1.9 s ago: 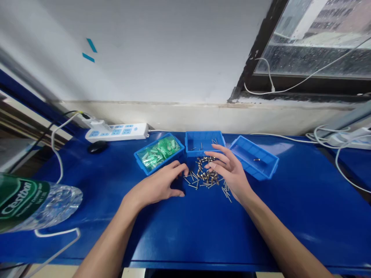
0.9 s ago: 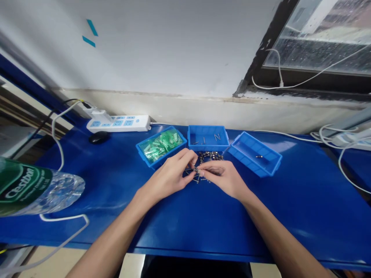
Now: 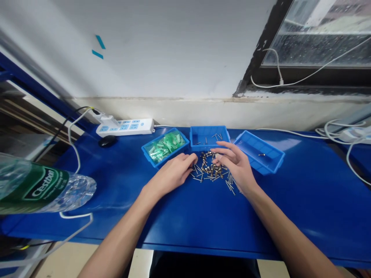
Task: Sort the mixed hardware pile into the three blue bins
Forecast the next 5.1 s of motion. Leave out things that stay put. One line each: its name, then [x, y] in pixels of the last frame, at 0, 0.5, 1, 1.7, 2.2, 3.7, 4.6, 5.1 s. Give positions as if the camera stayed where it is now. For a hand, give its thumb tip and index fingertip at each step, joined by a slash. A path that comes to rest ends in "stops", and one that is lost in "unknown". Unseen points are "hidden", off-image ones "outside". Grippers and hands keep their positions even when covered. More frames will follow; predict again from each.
long silver screw: hidden hidden hidden hidden hidden [189, 175] [198, 170] hidden
left hand: [192, 168]/[196, 167] [191, 171]/[195, 171] [193, 164]/[196, 164] [194, 168]/[199, 165] [192, 167]/[193, 169] [194, 179]/[198, 169] [198, 172]/[197, 168] [192, 165]/[192, 168]
right hand: [219, 156]/[217, 144] [217, 156]/[216, 146] [211, 161]/[209, 155] [211, 159]/[211, 146] [216, 156]/[216, 143] [216, 157]/[212, 147] [203, 173]/[198, 172] [211, 163]/[209, 148]

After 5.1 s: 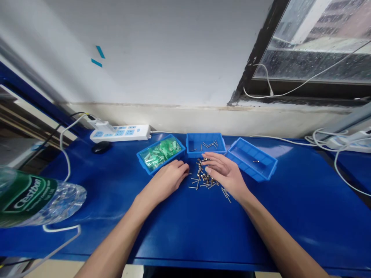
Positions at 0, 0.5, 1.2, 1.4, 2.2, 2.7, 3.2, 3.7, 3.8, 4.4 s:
long silver screw: [190, 174] [198, 176] hidden hidden hidden hidden hidden hidden hidden hidden
long silver screw: hidden hidden hidden hidden [196, 180] [198, 171] hidden hidden hidden hidden
long silver screw: [193, 188] [193, 188] [193, 188] [193, 188] [193, 188] [193, 188] [193, 188] [195, 172] [197, 173] hidden
left hand: [188, 173]/[189, 176] [196, 177]/[197, 177] [190, 175]/[190, 177] [193, 173]/[195, 173] [194, 181]/[194, 181] [196, 173]/[198, 171] [193, 190]/[196, 187] [191, 172]/[194, 172] [193, 173]/[195, 172] [193, 187]/[191, 188]
right hand: [207, 170]/[205, 155] [201, 178]/[198, 176] [210, 166]/[207, 159] [204, 174]/[200, 168] [212, 167]/[211, 153] [203, 176]/[199, 171] [213, 167]/[215, 147] [206, 172]/[203, 163] [202, 178]/[198, 170] [214, 165]/[214, 146]

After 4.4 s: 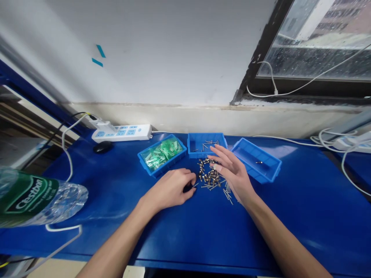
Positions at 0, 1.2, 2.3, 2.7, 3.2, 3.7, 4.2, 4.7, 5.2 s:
short dark bolt: hidden hidden hidden hidden hidden hidden [215, 177] [232, 160] [245, 152]
left hand: [195, 188]/[192, 189] [202, 180]/[200, 181] [204, 187]/[204, 186] [210, 187]/[210, 186] [208, 186]/[209, 186] [208, 181]/[207, 182] [212, 179]/[211, 179] [210, 186]/[209, 180] [214, 195]/[218, 181]
right hand: [215, 166]/[216, 147] [213, 168]/[211, 164] [218, 182]/[209, 185] [220, 181]/[217, 187] [226, 181]/[215, 180] [220, 180]/[213, 177] [216, 181]/[215, 180] [232, 164]/[232, 160] [243, 205]/[229, 179]

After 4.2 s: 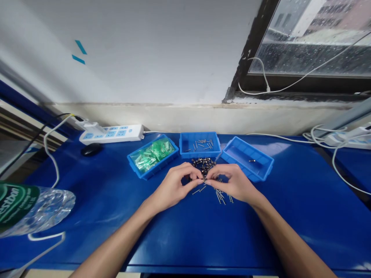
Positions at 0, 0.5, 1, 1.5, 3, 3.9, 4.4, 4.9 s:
short dark bolt: [205, 180] [222, 161] [234, 154] stops
left hand: [203, 180]/[202, 180] [202, 188]/[201, 181] [206, 196]/[211, 182] [201, 191]/[202, 188] [191, 192]/[189, 182] [188, 190]/[190, 189] [180, 192]/[183, 191] [184, 184]/[185, 183]
right hand: [207, 183]/[206, 182] [223, 165]/[223, 161] [235, 205]/[222, 180] [210, 195]/[211, 186] [206, 171]/[205, 169] [214, 189]/[208, 193] [217, 155]/[215, 148] [202, 177]/[198, 173]

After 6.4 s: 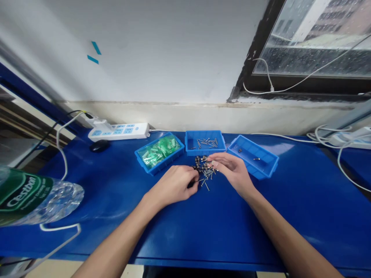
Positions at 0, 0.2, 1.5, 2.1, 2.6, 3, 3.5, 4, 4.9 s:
long silver screw: hidden hidden [198, 179] [202, 174] [204, 173] [203, 173] hidden hidden hidden
long silver screw: hidden hidden hidden hidden hidden hidden hidden [198, 181] [204, 175]
left hand: [195, 183]/[195, 187] [196, 179]/[197, 181] [193, 180]/[197, 182] [201, 173]/[196, 174] [201, 174]/[194, 176] [201, 173]/[195, 175] [196, 188]/[192, 184] [193, 183]/[194, 186] [201, 177]/[201, 178]
right hand: [212, 163]/[209, 158] [207, 170]/[203, 167] [216, 160]/[212, 151] [204, 176]/[202, 174] [207, 168]/[206, 169] [206, 175]/[204, 171] [214, 161]/[210, 146] [213, 164]/[209, 151] [206, 174]/[204, 176]

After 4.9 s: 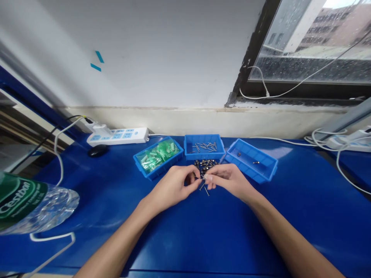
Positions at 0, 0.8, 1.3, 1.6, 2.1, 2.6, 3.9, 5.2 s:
left hand: [201, 181]/[201, 182] [199, 188]/[199, 192] [190, 188]/[194, 189] [197, 181]/[197, 179] [200, 179]/[199, 175] [205, 190]/[205, 184] [199, 183]/[200, 180] [202, 184]/[210, 182]
right hand: [205, 178]/[204, 180] [215, 164]/[211, 154] [215, 164]/[210, 159] [208, 174]/[204, 172] [205, 178]/[203, 181] [218, 163]/[215, 149] [207, 177]/[205, 174] [214, 168]/[218, 143]

